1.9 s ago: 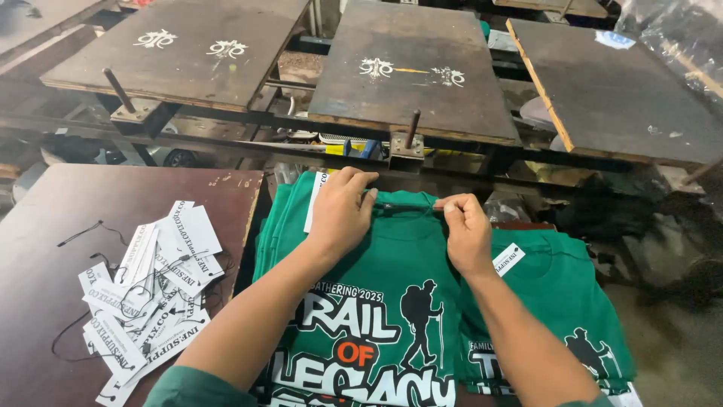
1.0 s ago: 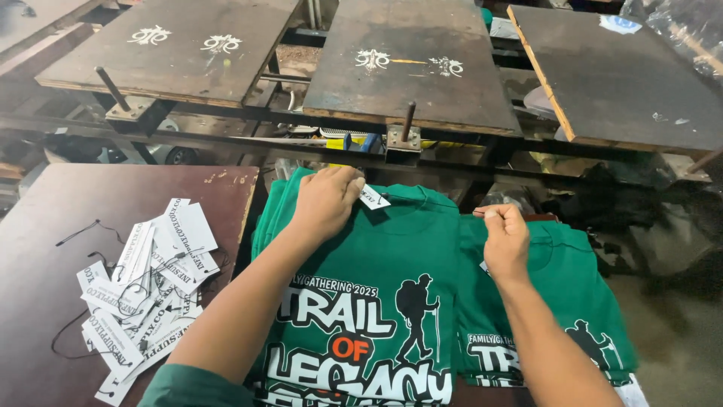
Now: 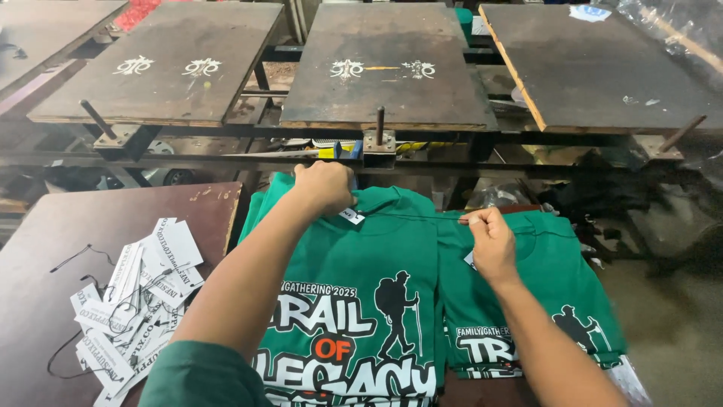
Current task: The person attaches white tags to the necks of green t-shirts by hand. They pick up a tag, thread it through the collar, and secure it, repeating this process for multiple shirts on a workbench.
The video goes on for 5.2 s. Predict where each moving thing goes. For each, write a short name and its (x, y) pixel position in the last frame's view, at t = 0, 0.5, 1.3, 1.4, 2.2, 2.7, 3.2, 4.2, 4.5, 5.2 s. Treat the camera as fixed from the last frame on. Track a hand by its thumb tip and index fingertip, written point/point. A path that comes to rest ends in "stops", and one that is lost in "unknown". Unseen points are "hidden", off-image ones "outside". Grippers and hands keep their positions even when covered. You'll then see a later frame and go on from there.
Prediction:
green printed t-shirt: (350, 292) (350, 292) (350, 292) (350, 292) (347, 291) (347, 298) (351, 294) (448, 258) (479, 255) (523, 281)
white tag with black string: (350, 214) (356, 216) (341, 201) (341, 201) (341, 201) (345, 203) (344, 202) (445, 190) (464, 186) (494, 220)
left hand: (348, 195)/(350, 187) (373, 208)/(369, 196) (403, 230)/(400, 226) (426, 305)/(421, 280) (413, 330)/(408, 345) (381, 318)/(392, 286) (421, 369)/(428, 332) (427, 323)/(436, 303) (480, 323)/(484, 301) (540, 370)/(536, 331)
right hand: (473, 218)/(465, 222) (470, 219)/(463, 224) (469, 226)/(460, 226) (470, 230)/(463, 225) (466, 252)/(456, 241) (479, 274)/(460, 237) (455, 205)/(401, 204) (522, 210)/(534, 178) (539, 201)/(551, 167) (552, 229)/(556, 200)

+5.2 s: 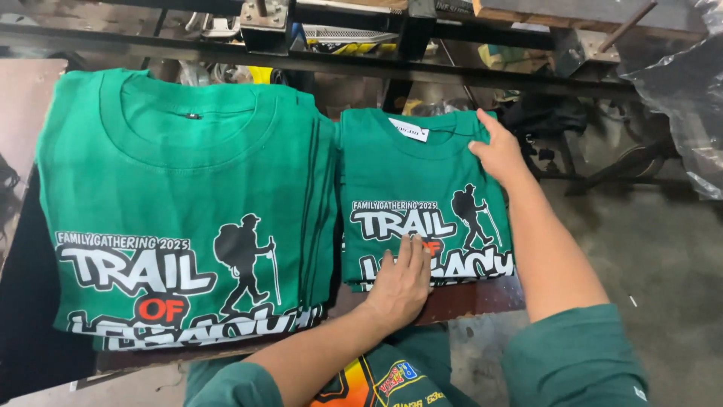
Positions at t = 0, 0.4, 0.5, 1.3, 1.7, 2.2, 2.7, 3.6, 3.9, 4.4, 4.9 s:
white tag with black string: outside outside outside outside outside outside outside outside outside (45, 75) (82, 102)
left hand: (428, 285)/(427, 249) (410, 294)/(404, 242) (411, 304)/(400, 248) (131, 139)/(80, 93) outside outside outside outside outside outside (36, 138)/outside
right hand: (470, 143)/(479, 109) (470, 142)/(492, 110) (453, 143)/(470, 112) (199, 127)/(183, 75) (4, 147)/outside (10, 141)/outside outside outside outside (145, 84)/(140, 83) (177, 88)/(174, 81)

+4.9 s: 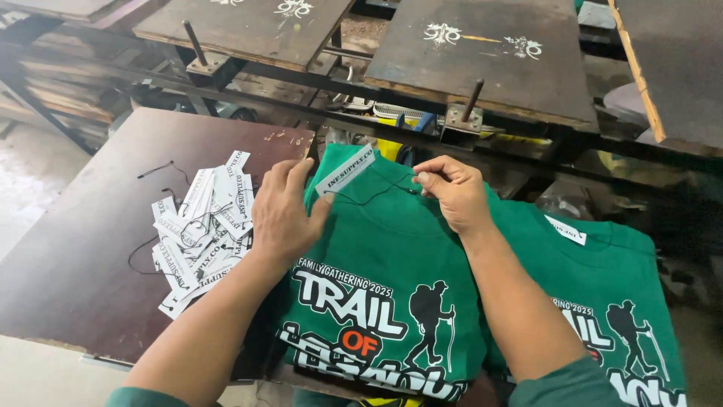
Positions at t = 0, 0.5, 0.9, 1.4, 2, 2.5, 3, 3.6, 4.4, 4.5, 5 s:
left hand: (328, 194)/(309, 161) (409, 192)/(410, 185) (398, 176)/(395, 177) (386, 167)/(383, 171) (405, 186)/(397, 188) (403, 183)/(396, 189) (396, 179)/(395, 182) (402, 185)/(399, 189) (407, 172)/(401, 172) (404, 175)/(400, 178) (408, 176)/(407, 180)
right hand: (416, 173)/(415, 168) (410, 186)/(417, 175) (427, 170)/(431, 163) (410, 189)/(413, 190) (412, 172)/(419, 179) (417, 193)/(418, 191) (419, 191)/(424, 187) stops

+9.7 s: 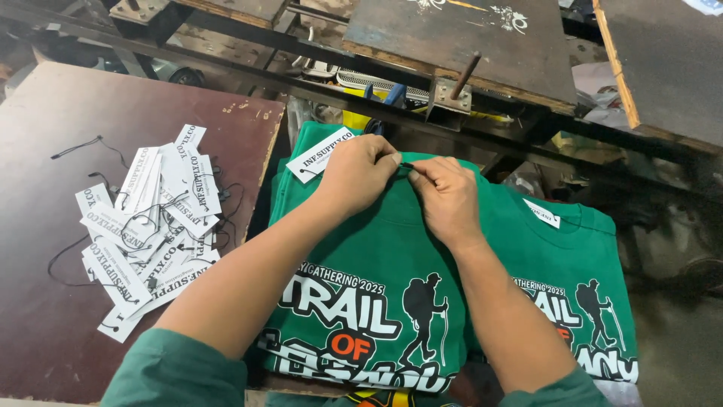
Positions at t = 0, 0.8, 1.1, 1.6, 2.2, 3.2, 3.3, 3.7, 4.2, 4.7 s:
left hand: (391, 154)/(395, 160) (400, 165)/(398, 167) (397, 163)/(397, 166) (399, 162)/(398, 165) (395, 158)/(396, 162) (399, 171)/(394, 164) stops

